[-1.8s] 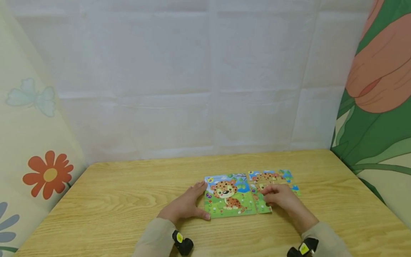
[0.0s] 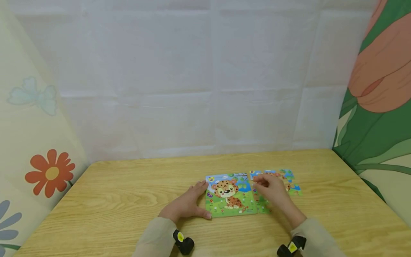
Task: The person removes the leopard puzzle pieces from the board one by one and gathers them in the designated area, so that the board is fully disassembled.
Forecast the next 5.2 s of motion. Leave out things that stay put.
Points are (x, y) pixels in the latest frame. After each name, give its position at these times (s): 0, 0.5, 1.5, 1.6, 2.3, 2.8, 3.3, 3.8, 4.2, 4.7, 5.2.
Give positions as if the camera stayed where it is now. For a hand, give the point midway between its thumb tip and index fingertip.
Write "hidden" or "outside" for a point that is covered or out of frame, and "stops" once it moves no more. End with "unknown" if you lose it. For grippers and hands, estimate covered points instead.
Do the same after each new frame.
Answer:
leopard body puzzle piece: (232, 205) (232, 205) (232, 205) (232, 205) (231, 204) (231, 204) (231, 203) (232, 199) (240, 192) (251, 194) (261, 194)
right hand: (239, 182) (230, 186) (218, 199) (218, 200) (219, 203) (220, 203) (220, 202) (221, 192) (227, 184) (238, 184) (247, 184)

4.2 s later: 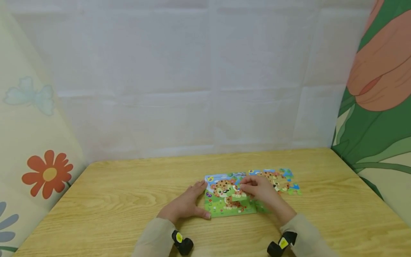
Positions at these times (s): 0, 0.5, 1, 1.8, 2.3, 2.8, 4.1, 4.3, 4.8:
leopard body puzzle piece: (238, 192) (250, 193) (260, 194) (277, 198) (281, 202) (281, 203) (285, 204) stops
right hand: (226, 184) (237, 184) (246, 184) (263, 189) (266, 192) (267, 194) (266, 189) (262, 185) (248, 185)

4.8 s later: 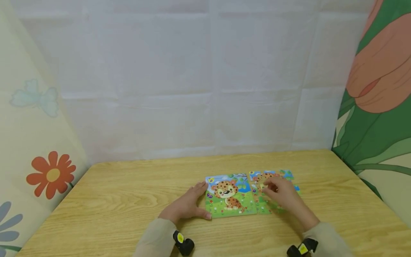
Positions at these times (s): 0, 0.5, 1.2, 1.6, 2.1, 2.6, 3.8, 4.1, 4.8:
green corner puzzle piece with leopard tail: (249, 206) (249, 206) (249, 206) (249, 206) (248, 207) (248, 205) (245, 197) (253, 194) (268, 192)
right hand: (248, 186) (231, 196) (226, 200) (227, 202) (227, 201) (227, 199) (231, 188) (238, 186) (254, 183)

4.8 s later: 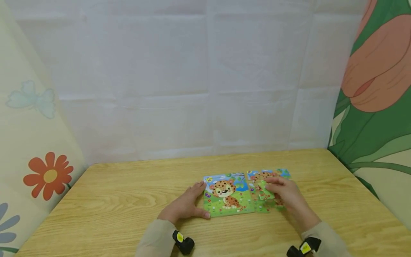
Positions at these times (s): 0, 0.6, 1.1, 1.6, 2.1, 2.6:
green corner puzzle piece with leopard tail: (266, 191) (286, 193) (297, 197) (299, 200) stops
right hand: (251, 182) (267, 183) (279, 187) (283, 192) stops

